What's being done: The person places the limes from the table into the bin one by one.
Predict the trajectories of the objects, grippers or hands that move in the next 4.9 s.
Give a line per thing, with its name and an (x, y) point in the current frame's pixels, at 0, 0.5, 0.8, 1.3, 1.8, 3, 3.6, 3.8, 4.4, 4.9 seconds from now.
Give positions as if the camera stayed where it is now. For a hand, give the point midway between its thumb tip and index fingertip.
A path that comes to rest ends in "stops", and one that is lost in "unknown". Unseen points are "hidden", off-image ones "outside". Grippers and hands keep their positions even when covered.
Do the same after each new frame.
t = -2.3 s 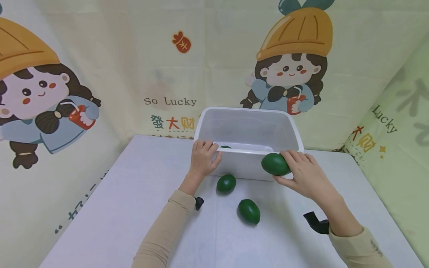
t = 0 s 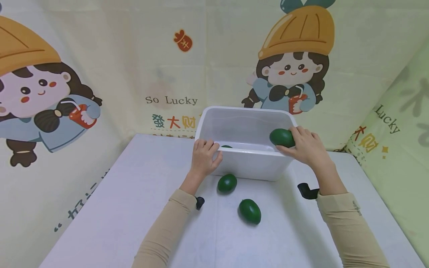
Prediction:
right hand: (286, 139) (286, 138) (285, 138) (285, 142) (284, 149) (278, 173) (272, 184) (271, 187) (265, 197) (259, 205)

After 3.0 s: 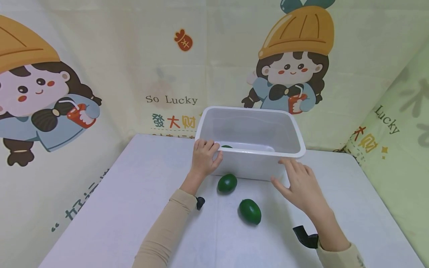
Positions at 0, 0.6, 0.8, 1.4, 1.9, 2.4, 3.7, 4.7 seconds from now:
right hand: (277, 173) (272, 184) (271, 187) (265, 196) (259, 205) (255, 211) (252, 218) (252, 217)

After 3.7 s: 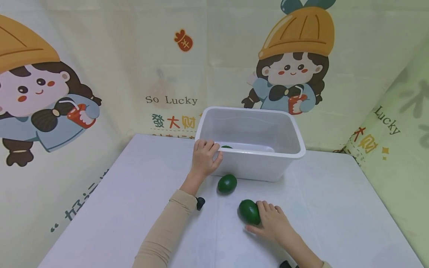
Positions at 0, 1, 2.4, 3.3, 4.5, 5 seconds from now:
green lime: (249, 212) (249, 212) (252, 210) (256, 200) (260, 183) (261, 175)
right hand: (252, 219) (252, 217) (254, 215) (258, 206) (263, 188) (263, 181)

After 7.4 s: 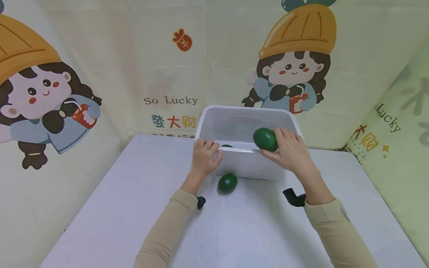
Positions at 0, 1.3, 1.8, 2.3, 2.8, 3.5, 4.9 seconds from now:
green lime: (266, 139) (266, 135) (259, 149) stops
right hand: (269, 144) (270, 138) (270, 137) (270, 138) (267, 140) (259, 151) (246, 177)

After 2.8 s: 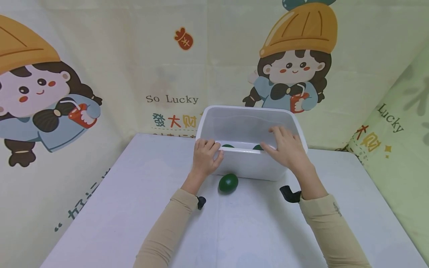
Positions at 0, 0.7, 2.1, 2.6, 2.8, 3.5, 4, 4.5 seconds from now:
right hand: (267, 138) (260, 150) (246, 175) (241, 180) (238, 180) (233, 181) stops

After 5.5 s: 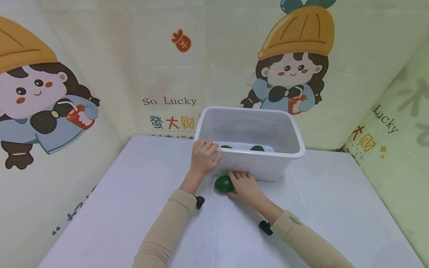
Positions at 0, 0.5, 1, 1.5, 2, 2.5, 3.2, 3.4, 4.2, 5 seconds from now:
green lime: (225, 184) (225, 186) (224, 186) (228, 185) (230, 183) (235, 178) (244, 168) (246, 164) (254, 148) (263, 137)
right hand: (229, 186) (228, 189) (229, 189) (231, 189) (234, 186) (240, 182) (248, 171) (251, 169) (259, 152) (267, 141)

